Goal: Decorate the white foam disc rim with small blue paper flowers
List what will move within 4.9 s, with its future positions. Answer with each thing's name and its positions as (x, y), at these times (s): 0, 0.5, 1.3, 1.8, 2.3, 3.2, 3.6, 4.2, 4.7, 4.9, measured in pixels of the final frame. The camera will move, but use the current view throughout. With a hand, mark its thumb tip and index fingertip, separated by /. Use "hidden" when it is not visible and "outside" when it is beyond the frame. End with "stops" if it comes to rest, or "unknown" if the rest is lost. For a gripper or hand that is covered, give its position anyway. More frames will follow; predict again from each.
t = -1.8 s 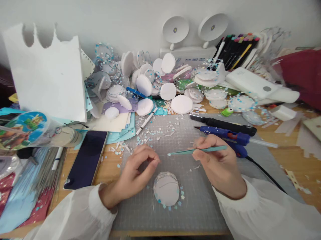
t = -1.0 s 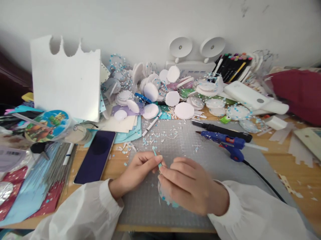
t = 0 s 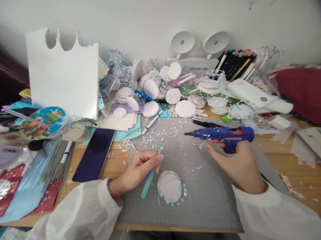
teal tweezers: (151, 175) (154, 175) (155, 177) (155, 177) (150, 177) (155, 179) (217, 143) (210, 152) (204, 159) (203, 159)
blue hot glue gun: (223, 135) (208, 145) (205, 146) (205, 145) (234, 140) stops
small blue paper flower: (162, 148) (165, 152) (166, 154) (166, 154) (159, 150) (177, 145) (185, 143) (184, 165) (180, 171) (179, 171)
left hand: (162, 155)/(156, 174) (166, 159)/(157, 177) (169, 161)/(158, 180) (168, 161)/(158, 181) (160, 156)/(158, 176) (156, 151)/(152, 165) (170, 164)/(173, 162) (170, 172)/(165, 178) (163, 169)/(160, 174) (165, 167)/(162, 173)
right hand: (207, 144)/(220, 143) (198, 151)/(205, 158) (198, 152)/(205, 161) (196, 149)/(202, 150) (231, 151)/(236, 151) (154, 169)/(153, 169) (201, 144)/(202, 142) (200, 156)/(201, 153) (193, 163)/(193, 162) (193, 164)/(192, 164)

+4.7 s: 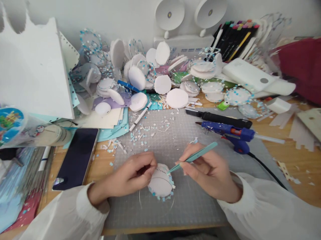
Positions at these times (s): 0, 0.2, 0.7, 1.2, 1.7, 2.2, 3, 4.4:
teal tweezers: (194, 157) (192, 158) (192, 157) (188, 155) (186, 154) (186, 151) (186, 150) (165, 133)
left hand: (151, 170)/(148, 177) (153, 167)/(149, 175) (153, 167)/(149, 176) (153, 167)/(149, 176) (153, 167)/(149, 177) (153, 168)/(149, 176) (153, 168)/(149, 177) (154, 167)/(155, 180)
right hand: (182, 162)/(182, 163) (182, 164)/(180, 164) (181, 163)/(179, 164) (179, 161)/(178, 159) (178, 160)/(179, 158) (179, 155)/(180, 153) (178, 154)/(180, 152) (154, 134)/(160, 137)

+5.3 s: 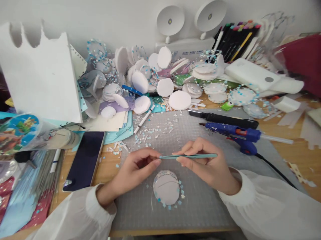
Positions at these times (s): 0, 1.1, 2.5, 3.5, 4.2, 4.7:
teal tweezers: (189, 157) (190, 156) (138, 182) (139, 185) stops
blue hot glue gun: (233, 131) (233, 131) (233, 131) (192, 139) stops
small blue paper flower: (160, 157) (162, 161) (154, 152) (157, 156) stops
left hand: (160, 161)/(162, 160) (162, 163)/(163, 167) (152, 166)/(141, 177) (156, 170)/(136, 175) stops

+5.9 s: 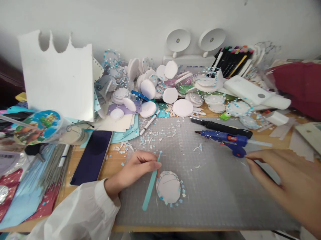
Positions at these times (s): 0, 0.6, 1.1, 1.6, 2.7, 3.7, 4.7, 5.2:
teal tweezers: (152, 181) (158, 177) (203, 142) (196, 153) (193, 152) (188, 152) (209, 146) (192, 143)
white foam disc with flowered wire rim: (169, 187) (169, 187) (169, 187) (173, 181) (172, 180) (171, 180) (173, 184) (171, 181)
small blue paper flower: (161, 152) (154, 147) (183, 153) (179, 168) (177, 169) (176, 169) hidden hidden
left hand: (162, 164)/(158, 179) (157, 153)/(144, 168) (171, 175)/(172, 175) (168, 168)/(166, 176) (168, 169)/(164, 177) (167, 168)/(165, 177) (168, 172)/(165, 180) (164, 161)/(161, 173)
right hand: (250, 166)/(247, 162) (161, 172)/(156, 170) (200, 143)/(201, 143) (191, 157)/(193, 158) (188, 157)/(190, 156) (183, 152)/(186, 156) (194, 146)/(199, 145) (184, 140)/(185, 145)

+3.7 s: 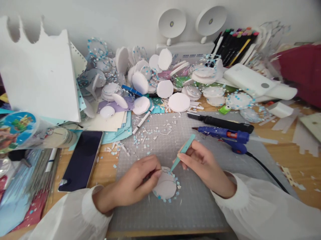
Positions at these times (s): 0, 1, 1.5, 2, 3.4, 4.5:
teal tweezers: (183, 153) (206, 146) (187, 142) (181, 144) (190, 153) (185, 160)
white foam disc with flowered wire rim: (165, 184) (167, 188) (165, 184) (165, 194) stops
small blue paper flower: hidden hidden hidden hidden (160, 153) (157, 165)
left hand: (161, 171)/(158, 181) (162, 175)/(158, 184) (157, 164)/(154, 177) (162, 169)/(161, 179) (160, 171)/(159, 176) (158, 167)/(162, 173)
right hand: (178, 154)/(181, 157) (190, 146)/(195, 145) (179, 140)/(180, 145) (173, 141)/(173, 146) (184, 155)/(195, 157) (179, 163)/(190, 163)

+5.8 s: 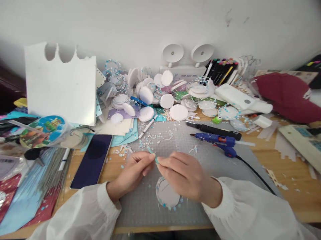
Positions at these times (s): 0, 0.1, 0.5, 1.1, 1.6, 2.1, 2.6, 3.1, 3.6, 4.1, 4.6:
teal tweezers: (157, 161) (157, 161) (148, 173) (149, 178) (154, 183) (153, 184) (153, 184) (153, 184) (155, 180) (158, 177) (173, 173)
blue hot glue gun: (216, 139) (216, 139) (216, 139) (214, 133) (197, 147) (196, 148) (195, 148) (202, 146) (205, 144) (210, 140) (210, 140)
small blue paper flower: (149, 149) (149, 149) (151, 146) (157, 152) (163, 159) (163, 160) (163, 160) (162, 159) (158, 153) (155, 150) (163, 150)
left hand: (156, 154)/(143, 173) (155, 154)/(143, 172) (154, 158)/(148, 167) (157, 165)/(148, 173) (159, 173)/(148, 176) (160, 175)/(147, 177) (160, 175)/(147, 177) (161, 173)/(146, 176) (159, 165)/(153, 177) (157, 158)/(144, 173) (159, 157)/(156, 174)
right hand: (161, 168)/(160, 179) (165, 170)/(158, 176) (232, 158)/(246, 157) (203, 142)/(214, 141) (193, 155)/(200, 162) (194, 155)/(203, 165) (194, 155)/(203, 164) (195, 149)/(199, 145) unknown

